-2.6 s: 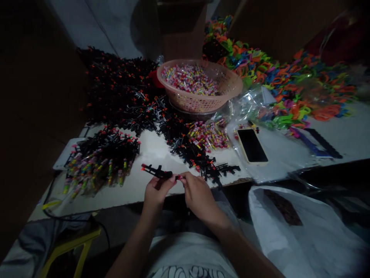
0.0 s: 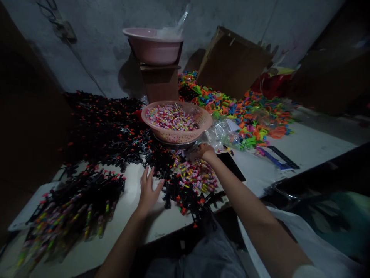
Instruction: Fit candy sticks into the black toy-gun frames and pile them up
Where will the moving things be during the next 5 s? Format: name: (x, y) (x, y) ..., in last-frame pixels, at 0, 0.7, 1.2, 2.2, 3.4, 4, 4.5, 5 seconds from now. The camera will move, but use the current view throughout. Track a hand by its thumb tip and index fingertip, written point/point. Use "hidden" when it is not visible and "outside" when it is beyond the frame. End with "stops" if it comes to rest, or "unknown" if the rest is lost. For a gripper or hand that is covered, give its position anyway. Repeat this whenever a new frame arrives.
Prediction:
black toy-gun frames: hidden hidden hidden (161, 202) (168, 231) (166, 226) (142, 209) (137, 248)
candy sticks: hidden hidden hidden (203, 193) (189, 225) (177, 224) (178, 219) (177, 220)
left hand: (161, 181)/(154, 167) (201, 220)/(204, 204) (184, 216)/(188, 200) (166, 208)/(163, 205) (165, 218)/(179, 226) (172, 221)/(170, 221) (134, 213)/(145, 199) (132, 258)/(140, 250)
right hand: (196, 150)/(199, 148) (190, 157)/(192, 155) (203, 171)/(202, 167) (202, 196)/(199, 189) (185, 225)/(181, 223) (175, 227)/(171, 224) (179, 222)/(172, 217) (178, 222)/(170, 218)

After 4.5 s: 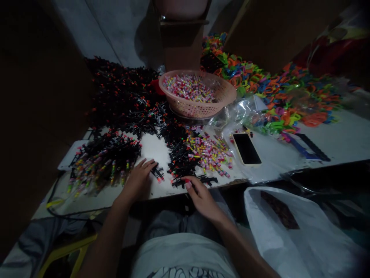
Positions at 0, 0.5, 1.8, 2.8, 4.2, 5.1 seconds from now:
black toy-gun frames: (155, 171) (150, 197) (159, 184) hidden hidden hidden
candy sticks: (187, 181) (186, 182) (180, 189) hidden hidden hidden
candy sticks: hidden hidden hidden hidden (195, 166) (186, 177)
left hand: (148, 172)/(157, 163) (146, 203)/(152, 200) (176, 190)/(170, 185) unknown
right hand: (188, 183)/(182, 179) (187, 183)/(180, 180) (185, 192)/(182, 192) (204, 169)/(205, 164) (194, 168)/(193, 167) (188, 180)/(185, 176)

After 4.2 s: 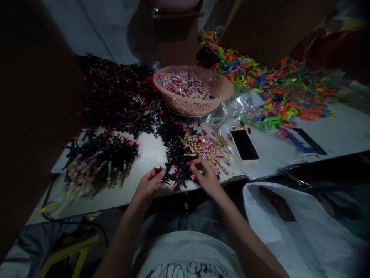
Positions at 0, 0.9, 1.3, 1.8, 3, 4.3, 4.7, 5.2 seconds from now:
candy sticks: (193, 164) (184, 176) (181, 178) (180, 178) (183, 177) hidden hidden hidden
candy sticks: hidden hidden hidden hidden hidden hidden (196, 148) (192, 179)
left hand: (165, 171)/(165, 172) (175, 177)/(171, 170) (177, 179)/(175, 175) (174, 179)/(171, 174) (179, 177)/(177, 172) unknown
right hand: (191, 167)/(190, 166) (185, 179)/(183, 176) (185, 180)/(182, 178) (183, 181)/(179, 180) (184, 180)/(179, 177) (186, 155)/(186, 153) (195, 150)/(194, 147) (188, 179)/(187, 179)

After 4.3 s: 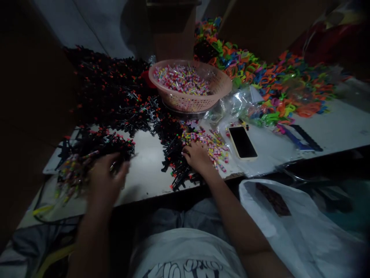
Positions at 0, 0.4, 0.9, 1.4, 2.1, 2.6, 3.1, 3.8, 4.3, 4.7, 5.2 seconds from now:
black toy-gun frames: hidden (179, 178) (174, 178) (158, 175) (156, 176) (156, 174) (160, 179) hidden hidden hidden hidden
candy sticks: hidden (194, 146) (190, 178) (184, 180) (180, 181) (179, 184) (179, 182) hidden hidden hidden hidden
right hand: (184, 153)/(184, 151) (193, 148)/(192, 145) (186, 178)/(184, 178) (185, 174)/(183, 179) (179, 183)/(180, 181) (179, 185)/(179, 186) (179, 185)/(179, 182) (200, 163)/(200, 158) (202, 158)/(201, 153) (200, 168)/(201, 167) (199, 168)/(198, 167)

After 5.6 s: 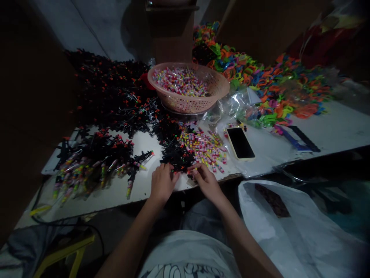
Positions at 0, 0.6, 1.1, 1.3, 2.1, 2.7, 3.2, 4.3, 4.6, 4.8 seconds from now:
green- and orange-tipped toy-gun frames: (171, 170) (165, 173) (165, 173) (161, 174) (163, 175) (166, 175) (161, 180) (157, 185) stops
candy sticks: (195, 170) (198, 170) (190, 178) (189, 178) (194, 172) (195, 173) (193, 179) (188, 183) stops
left hand: (178, 173)/(174, 170) (162, 172)/(160, 169) (170, 175)/(167, 168) (175, 176)/(175, 174) (176, 178)/(175, 175) (179, 180)/(177, 175) (179, 182)/(178, 177) (178, 186)/(175, 182) stops
right hand: (194, 171)/(192, 170) (196, 171)/(193, 168) (183, 178)/(181, 179) (186, 176)/(180, 175) (197, 172)/(195, 186) (197, 171)/(193, 177) (188, 179)/(191, 180) (186, 184)/(189, 186) (192, 183)/(194, 183) (190, 184)/(192, 185)

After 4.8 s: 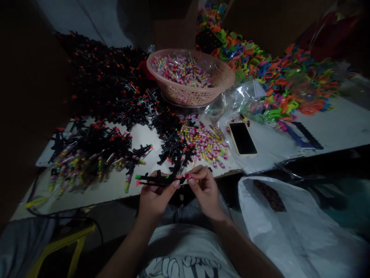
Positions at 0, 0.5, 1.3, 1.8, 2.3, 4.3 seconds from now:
green- and orange-tipped toy-gun frames: (156, 181) (157, 180) (164, 163) (138, 154) (138, 155) (126, 161)
left hand: (179, 182)/(176, 177) (179, 180)/(177, 178) (179, 167)/(173, 165) (144, 170)/(136, 162) (134, 162)/(133, 150) (120, 173)/(115, 160)
right hand: (190, 180)/(193, 181) (191, 185)/(190, 190) (197, 165)/(202, 155) (251, 139)/(248, 135) (248, 136)/(251, 133) (160, 166)/(156, 162)

